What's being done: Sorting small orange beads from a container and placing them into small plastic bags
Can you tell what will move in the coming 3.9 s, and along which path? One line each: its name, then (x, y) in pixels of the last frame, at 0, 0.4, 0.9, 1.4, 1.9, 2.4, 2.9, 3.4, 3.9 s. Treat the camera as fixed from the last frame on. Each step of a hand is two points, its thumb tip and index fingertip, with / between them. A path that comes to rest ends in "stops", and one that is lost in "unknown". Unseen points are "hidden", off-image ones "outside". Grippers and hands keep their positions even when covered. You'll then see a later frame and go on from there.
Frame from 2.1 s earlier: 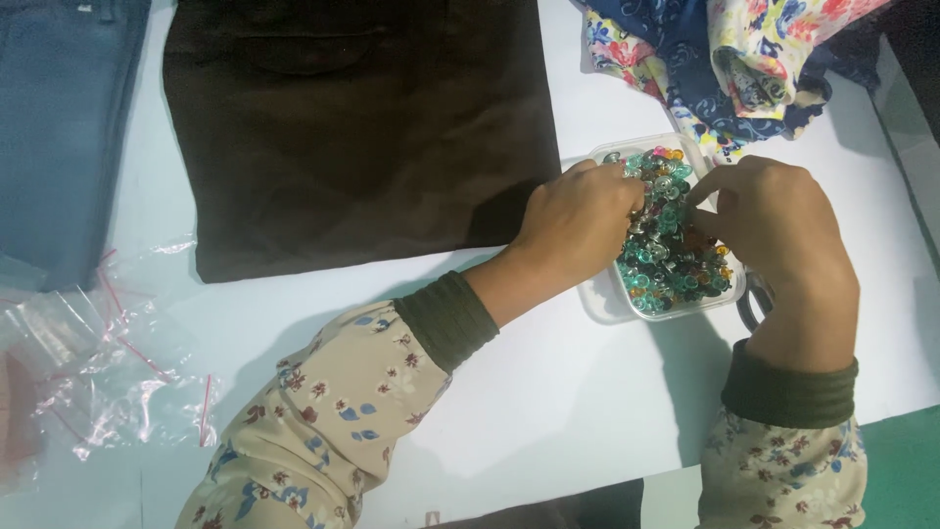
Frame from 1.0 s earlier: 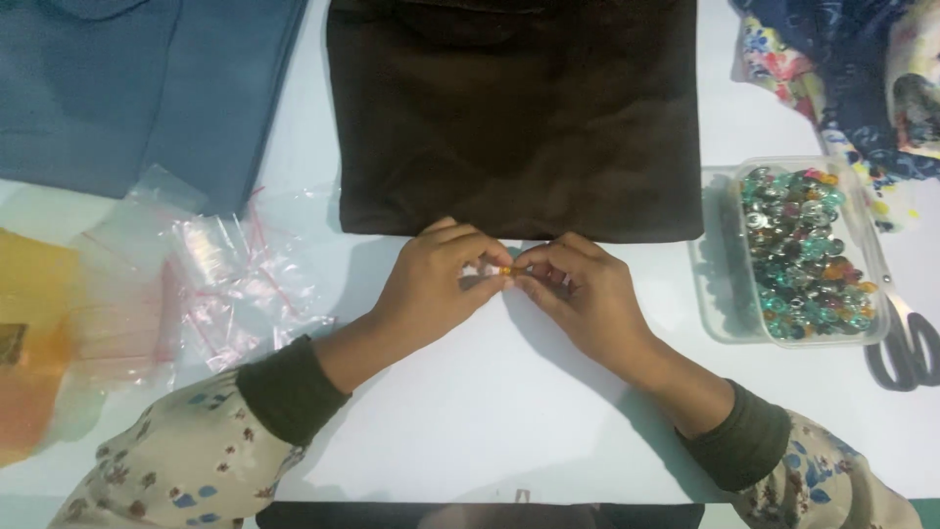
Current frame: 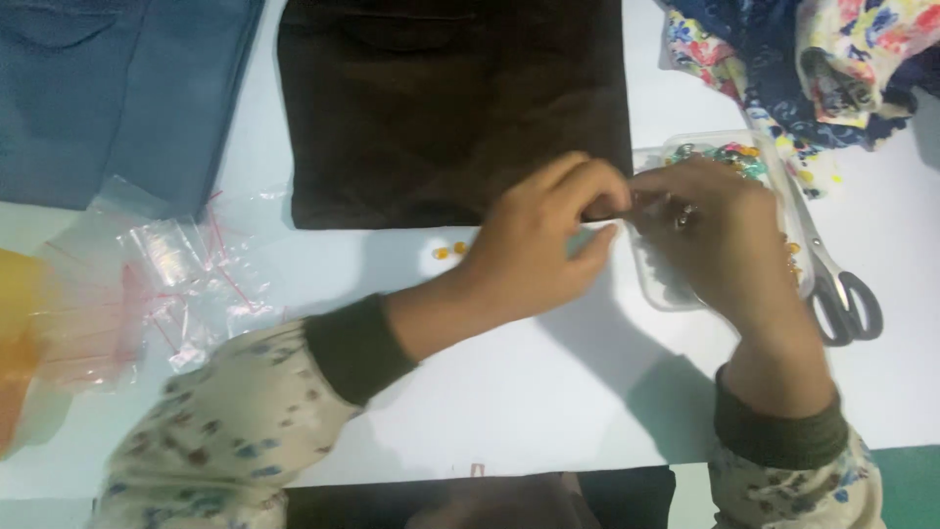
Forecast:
orange bead: hidden hidden hidden hidden hidden hidden hidden (641, 218) (437, 270)
orange bead: hidden hidden hidden hidden hidden hidden (800, 211) (626, 236) (476, 258)
left hand: (606, 231)/(615, 212) (751, 224)/(754, 242) (755, 237)/(760, 242) (755, 243)/(753, 245) (756, 236)/(754, 238) (745, 226)/(746, 230) (776, 226)/(768, 225) (640, 222)/(636, 220) (425, 274)/(425, 272)
right hand: (642, 213)/(626, 194) (819, 246)/(792, 230) (799, 252)/(782, 244) (785, 248)/(790, 242) (784, 241)/(794, 231) (787, 236)/(787, 226) (809, 218)/(813, 207) (674, 216)/(679, 213) (482, 267)/(475, 251)

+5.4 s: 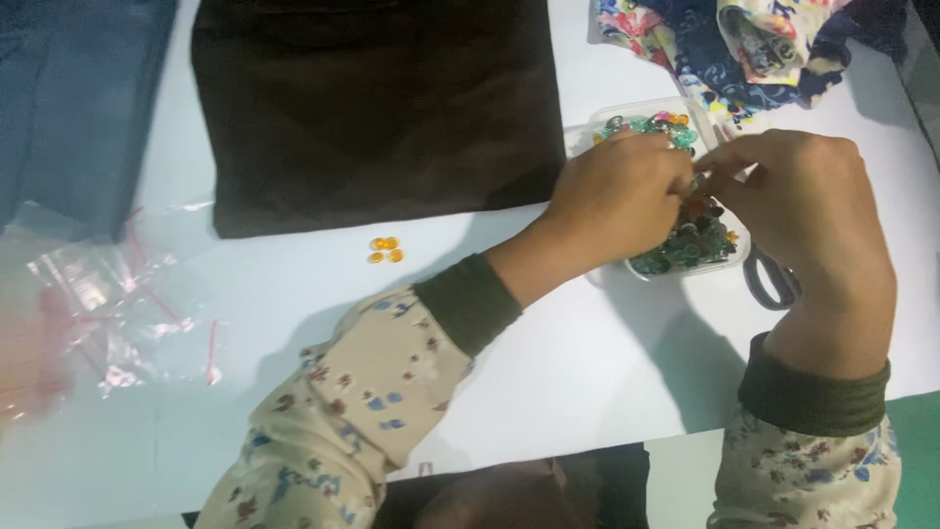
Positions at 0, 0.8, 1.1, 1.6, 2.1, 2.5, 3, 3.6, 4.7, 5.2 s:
orange bead: hidden hidden hidden hidden hidden (634, 176) (369, 277) (375, 273) stops
orange bead: hidden hidden hidden hidden hidden (671, 160) (416, 276) (396, 270) stops
left hand: (661, 191)/(674, 202) (673, 202)/(677, 187) (672, 199)/(672, 193) (682, 186)/(654, 183) (682, 187)/(655, 191) (636, 182)/(629, 179) (362, 291)/(357, 275) (369, 290)/(362, 271) (616, 170)/(624, 179) (620, 169)/(629, 171)
right hand: (730, 184)/(704, 177) (712, 211)/(701, 197) (710, 206)/(705, 216) (701, 211)/(727, 213) (711, 210)/(699, 182) (675, 164)/(676, 156) (416, 283)/(419, 274) (401, 276)/(401, 266) (727, 202)/(692, 182) (709, 211)/(696, 197)

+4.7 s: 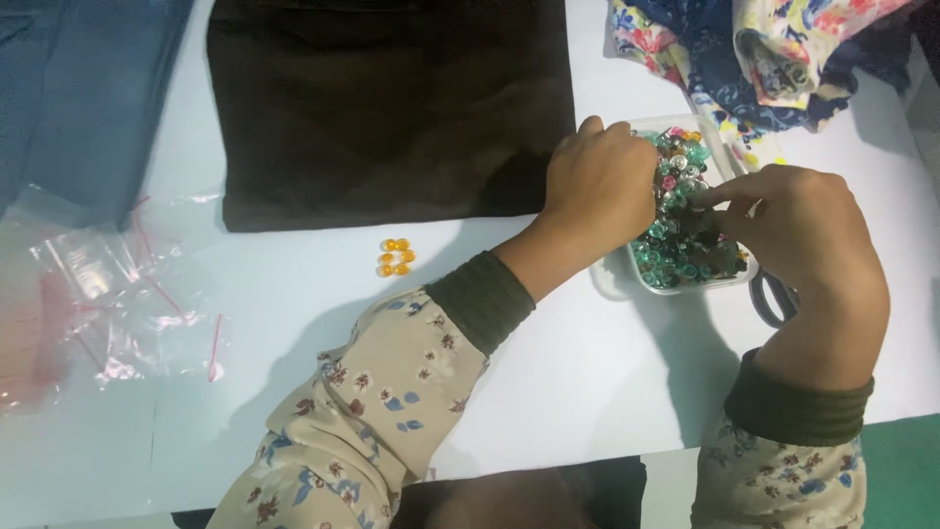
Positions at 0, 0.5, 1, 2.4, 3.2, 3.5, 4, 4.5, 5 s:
small clear zip bag: (192, 345) (192, 345) (192, 345) (192, 345) (192, 345) (192, 345) (192, 345) (181, 342) (164, 341)
left hand: (625, 184)/(632, 193) (629, 184)/(638, 186) (629, 190)/(641, 186) (597, 198)/(595, 200) (375, 299)/(373, 291) (364, 308)/(359, 302) (158, 376)/(167, 335) (167, 364)/(172, 320) (140, 341)/(143, 334)
right hand: (732, 221)/(698, 200) (714, 229)/(702, 214) (710, 230)/(682, 219) (632, 167)/(639, 159) (414, 289)/(415, 274) (403, 291)/(410, 274) (242, 372)/(232, 347) (178, 372)/(198, 321) (160, 347)/(177, 333)

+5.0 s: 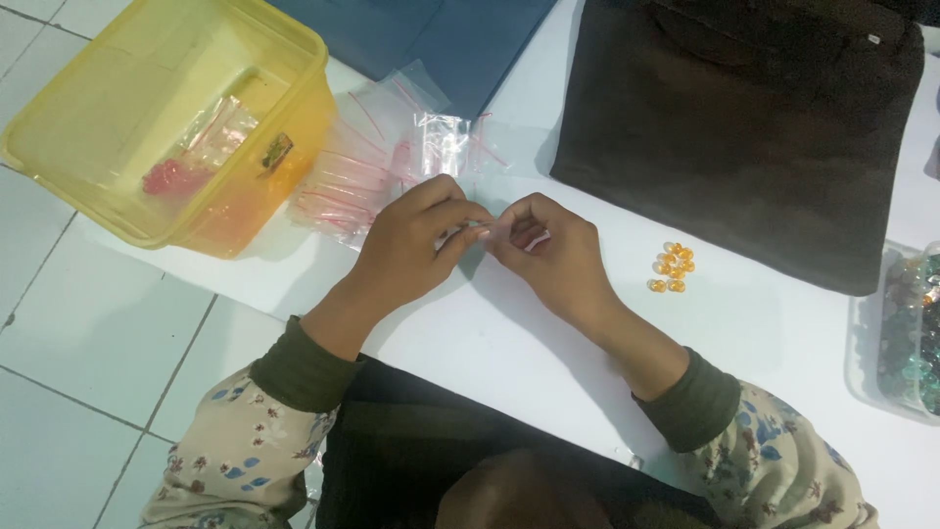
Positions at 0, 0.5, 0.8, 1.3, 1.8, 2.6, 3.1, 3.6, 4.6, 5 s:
small clear zip bag: (479, 235) (591, 245) (695, 245) (712, 228) (680, 243) (687, 244) (689, 227) (669, 205) (678, 199) (688, 215)
orange bead: (676, 287) (676, 287) (676, 287) (676, 287) hidden hidden hidden hidden hidden (704, 265)
left hand: (483, 228)/(485, 224) (603, 229)/(595, 221) (738, 217)/(737, 209) (725, 224)/(710, 220) (722, 277)/(657, 239) (711, 275)/(734, 204) (701, 272)/(722, 194) (687, 254)/(696, 175) (706, 243)/(698, 167) (714, 260)/(710, 183)
right hand: (487, 240)/(501, 235) (620, 232)/(626, 220) (732, 220)/(739, 216) (726, 220)/(746, 196) (708, 245)/(721, 236) (703, 249)/(704, 243) (713, 256)/(728, 232) (674, 285)/(669, 285) (693, 294)/(692, 278) (714, 262)/(724, 255)

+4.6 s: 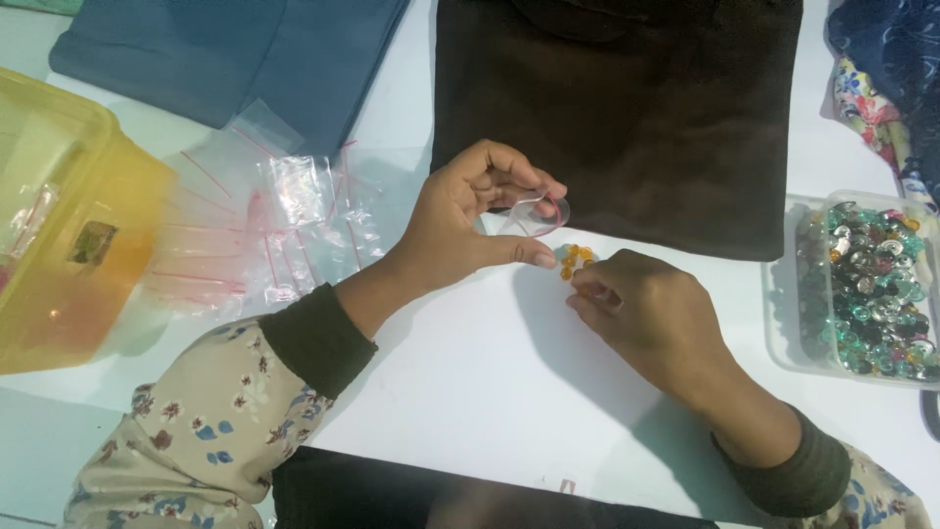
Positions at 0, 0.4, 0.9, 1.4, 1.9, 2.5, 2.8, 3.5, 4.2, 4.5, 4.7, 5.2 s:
small clear zip bag: (530, 217) (542, 233) (547, 248) (533, 228) (539, 242) (529, 219) (530, 221) (546, 261) (526, 202) (531, 217) (553, 259) (529, 212)
orange bead: (589, 263) hidden hidden hidden hidden hidden hidden hidden (596, 263) (601, 240) (595, 261) hidden
orange bead: (567, 273) (567, 273) hidden hidden hidden hidden hidden (583, 256) hidden hidden hidden hidden
orange bead: hidden hidden hidden (580, 274) (599, 254) hidden hidden hidden hidden hidden hidden hidden
left hand: (558, 266)/(536, 184) (567, 284)/(550, 200) (571, 298)/(557, 221) (558, 275)/(540, 198) (569, 292)/(553, 213) (560, 261)/(535, 185) (561, 260)/(538, 186) (583, 315)/(577, 231) (552, 243)/(525, 165) (561, 262)/(537, 178) (587, 313)/(582, 226) (567, 256)/(539, 174)
right hand: (586, 303)/(583, 286) (579, 279)/(585, 272) (612, 244)/(617, 250) (582, 277)/(577, 272) (606, 255)/(611, 265) (570, 263)/(567, 263) (565, 279)/(560, 263) (583, 267)/(596, 259) (594, 274)/(595, 237) (600, 240)/(607, 231) (583, 274)/(613, 257) (581, 259)/(588, 228)

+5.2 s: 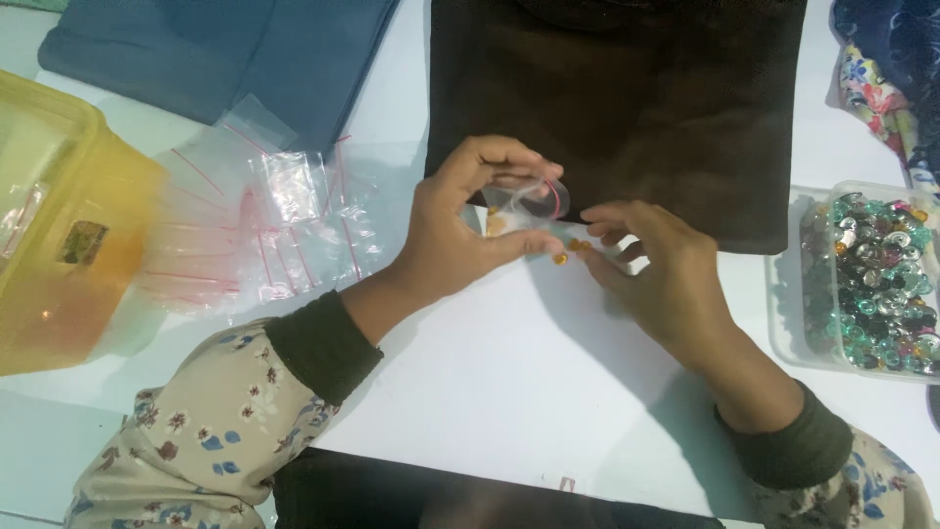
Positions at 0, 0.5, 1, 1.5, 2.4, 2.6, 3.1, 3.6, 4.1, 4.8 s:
small clear zip bag: (524, 206) (524, 202) (550, 245) (519, 189) (548, 242) (527, 206) (537, 216) (562, 252) (560, 262) (315, 289)
orange bead: (585, 245) (602, 231) hidden hidden hidden hidden hidden hidden hidden hidden
left hand: (564, 250)/(535, 166) (562, 248)/(532, 161) (587, 296)/(571, 205) (554, 231)/(514, 142) (588, 289)/(565, 195) (569, 241)/(529, 159) (574, 263)/(545, 169) (581, 277)/(576, 203) (573, 243)/(574, 250) (253, 252)/(291, 238)
right hand: (580, 253)/(586, 222) (597, 234)/(603, 214) (614, 240)/(626, 231) (559, 272)/(547, 260) (622, 231)/(614, 219) (576, 254)/(572, 233) (607, 232)/(611, 231) (601, 266)/(577, 248) (589, 245)/(591, 226) (358, 255)/(357, 168)

